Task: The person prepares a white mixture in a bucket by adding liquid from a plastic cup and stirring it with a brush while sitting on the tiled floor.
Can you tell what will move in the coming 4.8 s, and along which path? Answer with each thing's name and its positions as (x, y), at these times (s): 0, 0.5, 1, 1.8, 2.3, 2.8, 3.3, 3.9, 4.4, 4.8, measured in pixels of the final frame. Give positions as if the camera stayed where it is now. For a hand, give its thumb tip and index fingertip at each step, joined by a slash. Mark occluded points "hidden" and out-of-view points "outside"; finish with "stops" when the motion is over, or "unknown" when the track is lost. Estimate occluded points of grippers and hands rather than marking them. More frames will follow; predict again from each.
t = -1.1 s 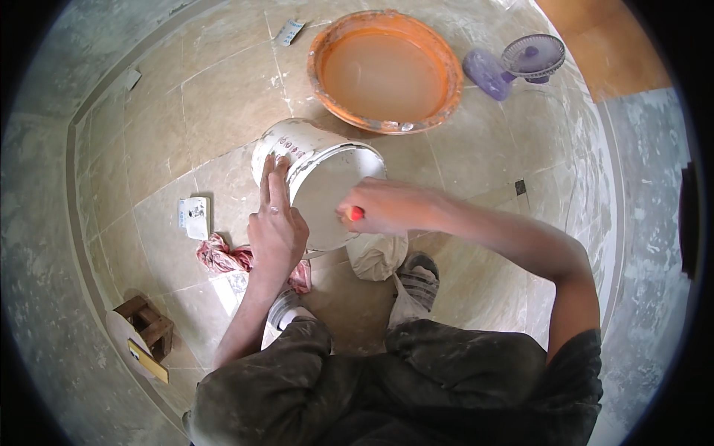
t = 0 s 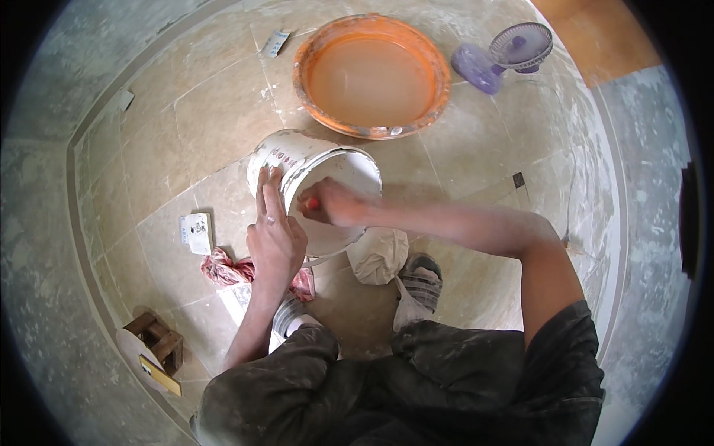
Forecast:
red-handled brush: (310, 204) (322, 194) (317, 207) (308, 207) (307, 190) (318, 185) (308, 187) (315, 189) (328, 189) (317, 187)
left hand: (280, 219)/(275, 168) (278, 220)/(273, 170) (284, 222)/(278, 172) (280, 222)/(273, 170) (281, 219)/(277, 175) (278, 220)/(273, 171) (281, 216)/(274, 168) (283, 210)/(273, 164) (292, 208)/(279, 165) (297, 209)/(282, 166)
right hand: (311, 210)/(317, 211) (319, 198)/(323, 194) (318, 213)/(323, 210) (310, 211)/(314, 212) (314, 198)/(319, 196) (311, 189)/(312, 187) (309, 189)/(307, 185) (315, 194)/(316, 192) (322, 194)/(327, 187) (312, 184)/(312, 179)

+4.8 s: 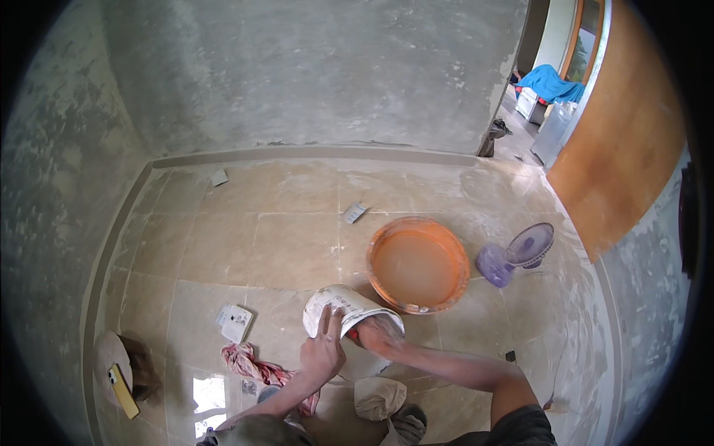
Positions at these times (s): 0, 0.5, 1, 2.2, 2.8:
right hand: (351, 330)/(351, 326) (357, 335)/(357, 330) (353, 337)/(357, 335) (342, 341)/(339, 343) (345, 338)/(344, 337)

